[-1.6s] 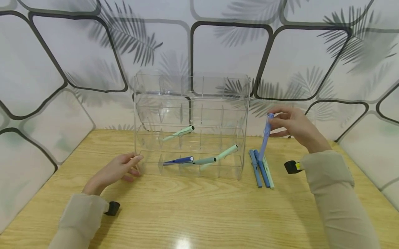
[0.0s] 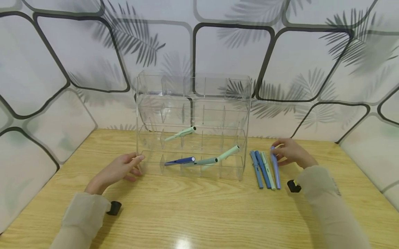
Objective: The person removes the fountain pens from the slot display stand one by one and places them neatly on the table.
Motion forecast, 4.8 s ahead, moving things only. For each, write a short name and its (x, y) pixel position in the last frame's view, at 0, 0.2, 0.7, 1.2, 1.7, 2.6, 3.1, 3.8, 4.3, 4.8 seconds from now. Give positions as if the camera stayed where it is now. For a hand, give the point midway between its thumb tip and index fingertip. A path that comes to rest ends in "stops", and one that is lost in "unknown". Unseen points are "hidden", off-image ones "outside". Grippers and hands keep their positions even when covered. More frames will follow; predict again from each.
right hand: (270, 149) (269, 153) (268, 155) (269, 142) (266, 125) (227, 125) (209, 126) (196, 128) (188, 132) (187, 132)

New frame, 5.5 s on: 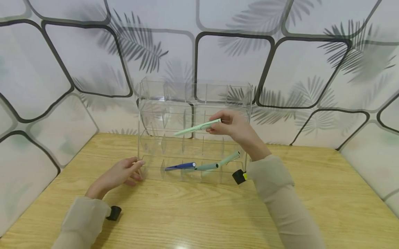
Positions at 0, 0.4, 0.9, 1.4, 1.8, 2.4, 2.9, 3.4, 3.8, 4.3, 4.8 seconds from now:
mint green fountain pen: (198, 127) (211, 127) (228, 127) (248, 132) (262, 137) (274, 145) (282, 155) (282, 165) (283, 172) (281, 176) (279, 173)
right hand: (209, 124) (223, 121) (239, 117) (255, 115) (265, 118) (272, 125) (277, 135) (277, 146) (275, 153) (273, 161) (276, 155)

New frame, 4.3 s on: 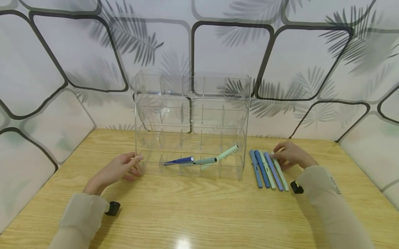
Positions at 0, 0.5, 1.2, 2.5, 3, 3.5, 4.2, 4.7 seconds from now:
right hand: (272, 155) (275, 148) (269, 136) (244, 141) (237, 145) (234, 148) (228, 160) (234, 153)

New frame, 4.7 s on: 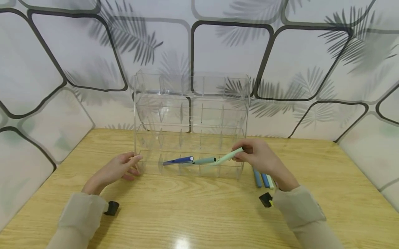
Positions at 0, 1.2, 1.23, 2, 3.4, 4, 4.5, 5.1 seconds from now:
mint green fountain pen: (226, 158) (279, 147) (280, 148) (293, 159) (289, 169) (283, 168) stops
right hand: (233, 152) (287, 128) (287, 128) (292, 137) (285, 153) (281, 156) (281, 151) (269, 140)

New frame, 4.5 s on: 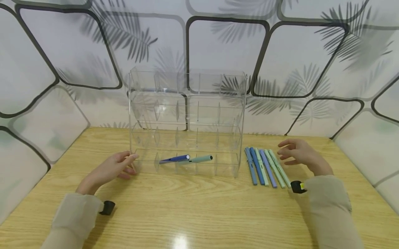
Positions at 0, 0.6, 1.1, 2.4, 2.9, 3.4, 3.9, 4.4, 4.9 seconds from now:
grey-teal fountain pen: (196, 160) (196, 160) (196, 160) (196, 160) (197, 160) (198, 160) (204, 155) (214, 148) (222, 149)
right hand: (278, 148) (266, 138) (253, 137) (213, 153) (205, 159) (206, 157) (213, 151) (226, 145) (236, 141)

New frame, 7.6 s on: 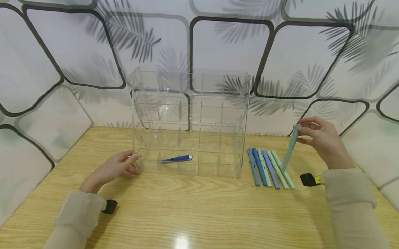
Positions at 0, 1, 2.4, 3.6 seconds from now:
grey-teal fountain pen: (291, 148) (293, 166) (288, 169) (288, 169)
right hand: (296, 124) (287, 144) (284, 153) (257, 137)

